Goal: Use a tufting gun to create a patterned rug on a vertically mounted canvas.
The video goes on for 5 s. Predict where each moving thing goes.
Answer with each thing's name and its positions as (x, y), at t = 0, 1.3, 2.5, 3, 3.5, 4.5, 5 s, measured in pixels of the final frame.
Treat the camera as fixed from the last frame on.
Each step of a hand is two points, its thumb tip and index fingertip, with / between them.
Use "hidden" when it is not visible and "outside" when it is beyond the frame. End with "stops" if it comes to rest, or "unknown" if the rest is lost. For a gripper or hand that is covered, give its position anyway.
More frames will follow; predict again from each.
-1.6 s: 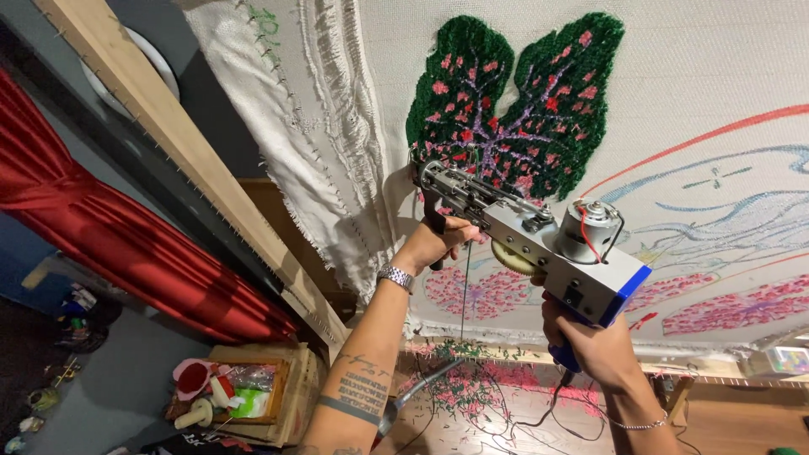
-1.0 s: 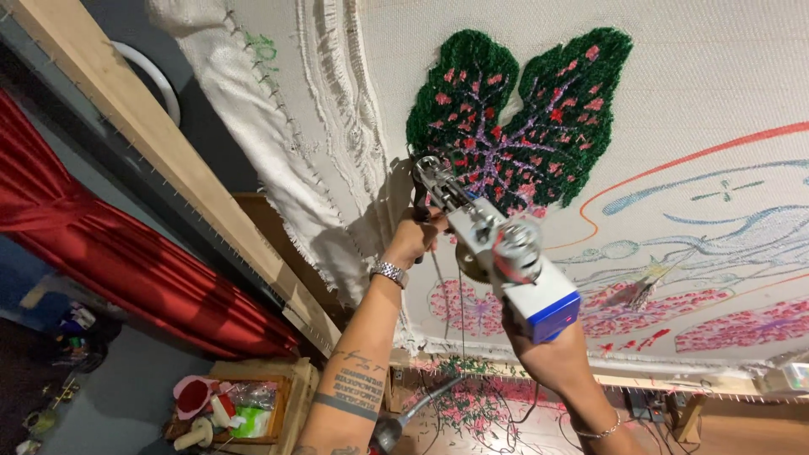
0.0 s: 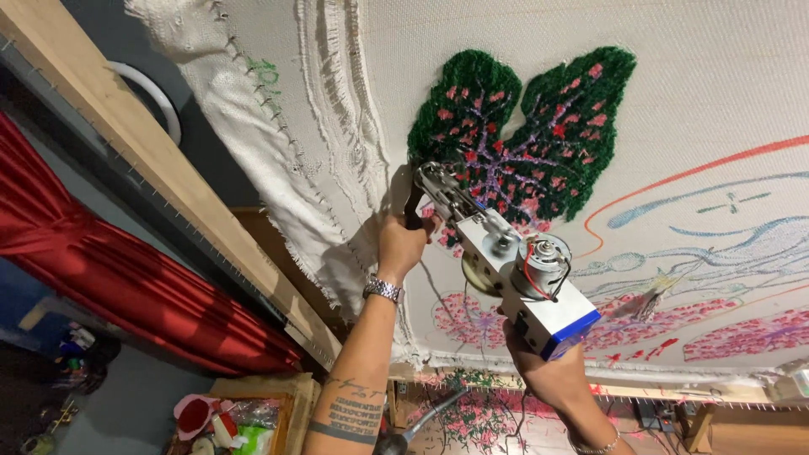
silver and blue tufting gun: (508, 262) (576, 295) (505, 271) (512, 266) (529, 266) (567, 297) (543, 286)
left hand: (439, 219)/(425, 219) (495, 274)/(495, 277) (453, 238)/(448, 246) (456, 232)/(452, 234) (463, 230)/(456, 237) (489, 289)/(480, 291) (476, 273)/(474, 275)
right hand: (508, 330)/(514, 307) (601, 378)/(596, 361) (512, 345)/(518, 325) (517, 341)/(524, 320) (528, 341)/(533, 322) (594, 385)/(588, 366) (557, 366)/(553, 353)

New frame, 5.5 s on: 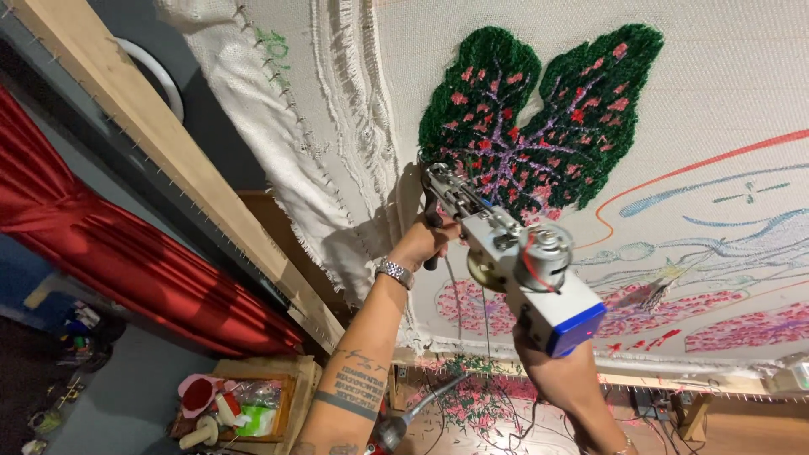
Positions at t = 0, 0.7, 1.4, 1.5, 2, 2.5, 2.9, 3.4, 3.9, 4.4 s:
silver and blue tufting gun: (516, 259) (513, 254) (525, 251) (532, 249) (589, 279) (560, 281) (535, 266) (496, 255) (498, 258) (506, 261)
left hand: (460, 230)/(459, 230) (458, 220)/(455, 223) (469, 212)/(461, 212) (473, 217)/(464, 221) (509, 244)/(506, 243) (488, 261)/(484, 270) (473, 246)/(469, 251) (448, 221)/(446, 224) (448, 218)/(443, 215) (453, 215)/(451, 207)
right hand: (519, 332)/(526, 312) (512, 333)/(517, 313) (523, 326)/(519, 302) (533, 327)/(532, 310) (594, 365)/(589, 337) (574, 366)/(566, 340) (544, 346)/(540, 327) (495, 331)/(507, 307) (492, 336)/(496, 322) (493, 340)/(497, 329)

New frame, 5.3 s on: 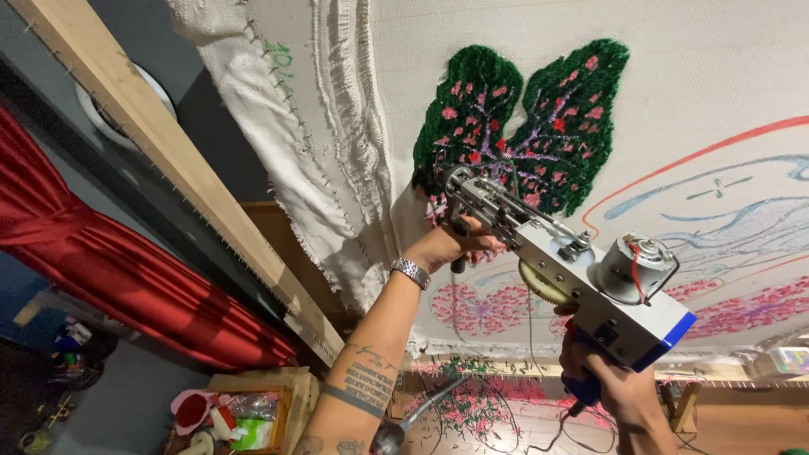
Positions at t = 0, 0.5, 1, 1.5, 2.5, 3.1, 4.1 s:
silver and blue tufting gun: (571, 272) (623, 297) (638, 310) (643, 310) (640, 305) (635, 308) (629, 308)
left hand: (497, 242)/(498, 249) (425, 185)/(415, 163) (420, 173)/(410, 166) (423, 179)/(414, 179) (427, 179)/(423, 176) (432, 178)/(429, 174) (430, 205)/(425, 202)
right hand: (582, 355)/(581, 338) (621, 381)/(610, 345) (637, 401)/(626, 367) (640, 398)/(627, 359) (639, 397)/(623, 362) (637, 400)/(623, 365) (632, 402)/(620, 367)

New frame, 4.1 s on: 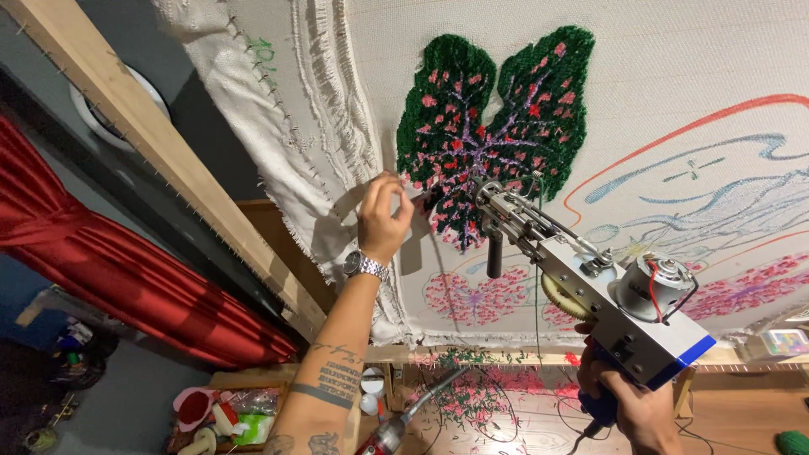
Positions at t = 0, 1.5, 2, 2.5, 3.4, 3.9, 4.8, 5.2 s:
silver and blue tufting gun: (594, 283) (584, 287) (582, 287) (585, 289) (585, 290) (582, 292) (581, 298) (580, 302)
left hand: (403, 193)/(399, 190) (381, 179)/(380, 176) (403, 174)/(393, 167) (414, 187)/(401, 187) (417, 179)/(409, 172) (410, 194)/(408, 190) (435, 252)/(434, 249) (309, 202)/(251, 194)
right hand: (597, 372)/(587, 340) (589, 374)/(581, 345) (591, 376)/(584, 353) (588, 376)/(585, 350) (594, 381)/(590, 355) (591, 383)/(586, 351) (600, 372)/(589, 343) (602, 374)/(597, 359)

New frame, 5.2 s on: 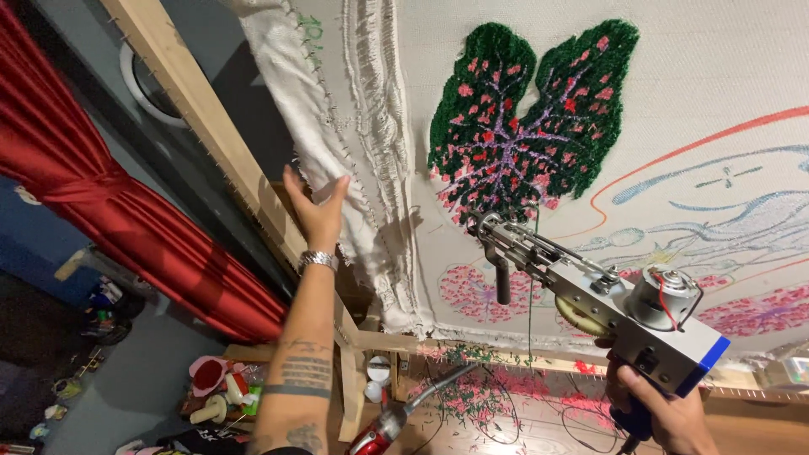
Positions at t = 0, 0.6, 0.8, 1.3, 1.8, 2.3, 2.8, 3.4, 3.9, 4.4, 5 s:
silver and blue tufting gun: (607, 303) (582, 271) (572, 248) (563, 234) (581, 235) (599, 239) (607, 265) (627, 275) (628, 272) (623, 275) (632, 286)
left hand: (344, 179)/(290, 166) (356, 164)/(340, 167) (352, 162)/(343, 170) (361, 159)/(351, 161) (353, 159)/(350, 159) (352, 160)/(347, 156) (401, 190)/(385, 162) (434, 202)/(424, 164) (377, 197)/(372, 194) (372, 199)/(371, 197) (367, 196)/(362, 191)
right hand: (623, 377)/(619, 362) (606, 338)/(587, 314) (599, 312)/(575, 290) (592, 294)/(569, 277) (611, 294)/(588, 275) (636, 303)/(630, 282) (649, 333)/(627, 312) (661, 347)/(634, 322) (661, 346)/(640, 328) (657, 343)/(640, 325) (671, 353)/(658, 341)

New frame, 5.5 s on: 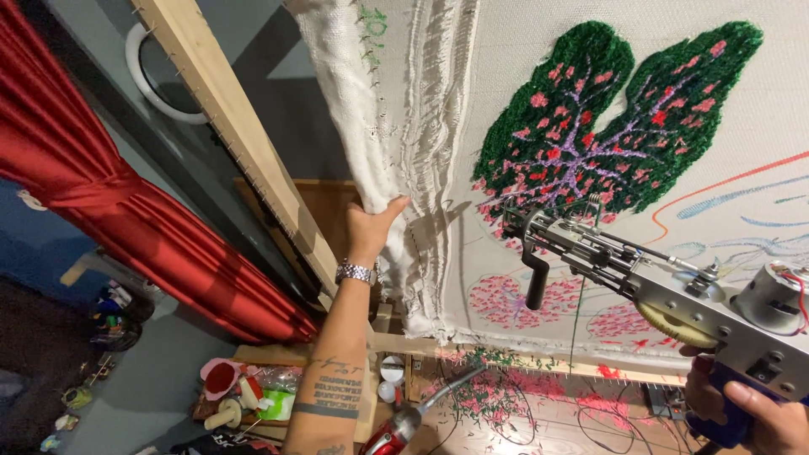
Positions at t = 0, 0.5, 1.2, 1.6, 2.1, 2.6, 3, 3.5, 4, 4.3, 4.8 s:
silver and blue tufting gun: (680, 303) (671, 300) (668, 298) (659, 289) (652, 283) (654, 276) (659, 280) (658, 276) (655, 276) (663, 286) (697, 303)
left hand: (405, 200)/(396, 192) (397, 197)/(393, 200) (398, 184)/(390, 175) (401, 176)/(391, 169) (391, 173)/(371, 167) (384, 153)/(374, 144) (392, 146)/(369, 149) (381, 144)/(363, 150) (375, 145)/(365, 146) (378, 154)/(335, 148) (481, 199)/(474, 154)
right hand: (724, 381)/(702, 358) (722, 386)/(691, 355) (725, 388)/(688, 354) (715, 373)/(685, 350) (711, 364)/(674, 334) (707, 358)/(673, 337) (709, 363)/(683, 335) (705, 355)/(673, 327) (708, 357)/(671, 332) (715, 368)/(679, 337) (743, 396)/(705, 355)

